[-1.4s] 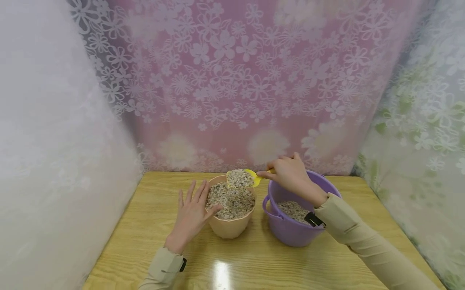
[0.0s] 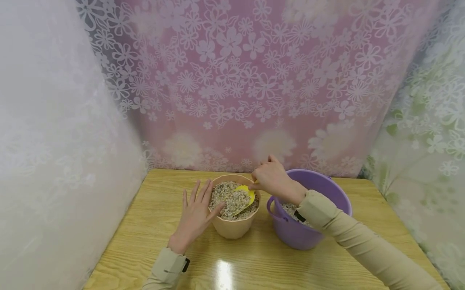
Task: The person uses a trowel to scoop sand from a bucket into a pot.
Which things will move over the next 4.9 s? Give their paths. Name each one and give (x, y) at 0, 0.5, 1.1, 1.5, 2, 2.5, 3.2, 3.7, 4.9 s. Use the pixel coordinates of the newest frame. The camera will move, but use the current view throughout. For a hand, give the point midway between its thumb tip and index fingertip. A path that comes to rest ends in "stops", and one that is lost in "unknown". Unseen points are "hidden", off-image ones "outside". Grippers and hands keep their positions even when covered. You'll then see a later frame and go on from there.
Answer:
yellow plastic trowel: (248, 193) (253, 185) (254, 179) (252, 169) (274, 164) (315, 185) (316, 201) (317, 209) (311, 220)
right hand: (258, 188) (267, 180) (265, 170) (264, 158) (290, 158) (332, 179) (326, 185) (323, 192) (317, 211)

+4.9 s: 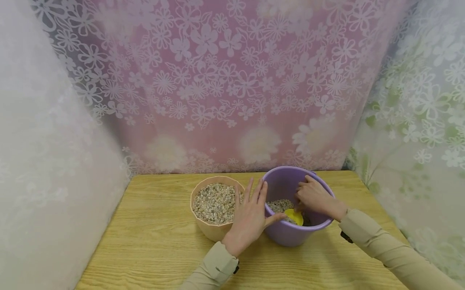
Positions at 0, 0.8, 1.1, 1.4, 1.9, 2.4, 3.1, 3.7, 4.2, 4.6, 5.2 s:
yellow plastic trowel: (297, 216) (289, 211) (289, 207) (290, 201) (297, 196) (300, 195) (302, 196) (303, 196) (303, 195) (306, 195) (284, 182)
right hand: (302, 207) (295, 205) (296, 202) (300, 198) (308, 195) (312, 197) (314, 197) (315, 198) (314, 197) (316, 195) (293, 181)

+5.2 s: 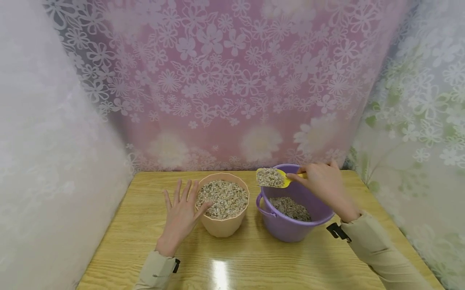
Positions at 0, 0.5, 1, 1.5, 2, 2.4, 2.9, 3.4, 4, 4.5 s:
yellow plastic trowel: (286, 179) (249, 171) (232, 181) (228, 185) (229, 178) (237, 175) (246, 168) (280, 167) (306, 188) (301, 200)
left hand: (210, 191) (210, 191) (210, 192) (210, 192) (210, 191) (209, 191) (210, 191) (210, 191) (244, 187) (282, 194)
right hand: (295, 178) (261, 169) (244, 179) (237, 180) (242, 173) (251, 169) (261, 161) (295, 164) (319, 186) (312, 186)

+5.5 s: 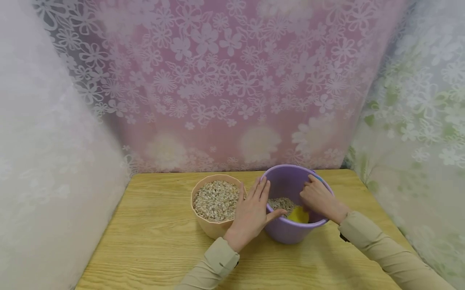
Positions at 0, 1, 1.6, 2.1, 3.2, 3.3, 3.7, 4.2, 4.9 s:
yellow plastic trowel: (300, 213) (292, 215) (288, 206) (292, 199) (304, 193) (305, 193) (304, 194) (304, 194) (300, 187)
right hand: (312, 203) (301, 208) (298, 201) (304, 199) (318, 195) (318, 196) (318, 197) (318, 196) (313, 189)

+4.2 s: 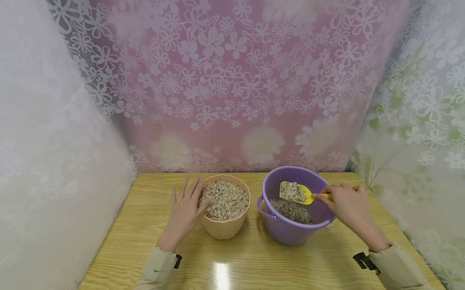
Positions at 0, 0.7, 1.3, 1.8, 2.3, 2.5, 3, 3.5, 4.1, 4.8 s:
yellow plastic trowel: (307, 195) (303, 188) (267, 181) (244, 185) (237, 189) (240, 192) (242, 190) (243, 180) (245, 163) (301, 175)
right hand: (321, 198) (316, 190) (279, 181) (256, 182) (250, 187) (252, 188) (254, 183) (248, 167) (258, 157) (312, 172)

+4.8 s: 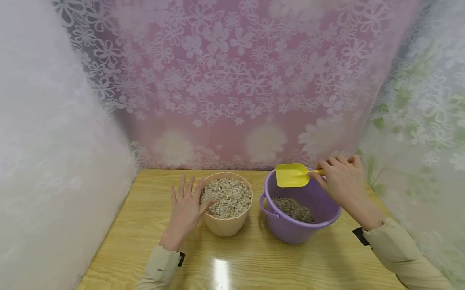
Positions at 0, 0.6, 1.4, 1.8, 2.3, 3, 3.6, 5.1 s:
yellow plastic trowel: (304, 174) (308, 193) (307, 210) (303, 214) (297, 214) (293, 205) (297, 193) (308, 192)
left hand: (217, 188) (281, 194) (286, 196) (286, 196) unknown
right hand: (317, 172) (321, 183) (316, 196) (311, 202) (307, 209) (301, 201) (307, 194) (321, 195)

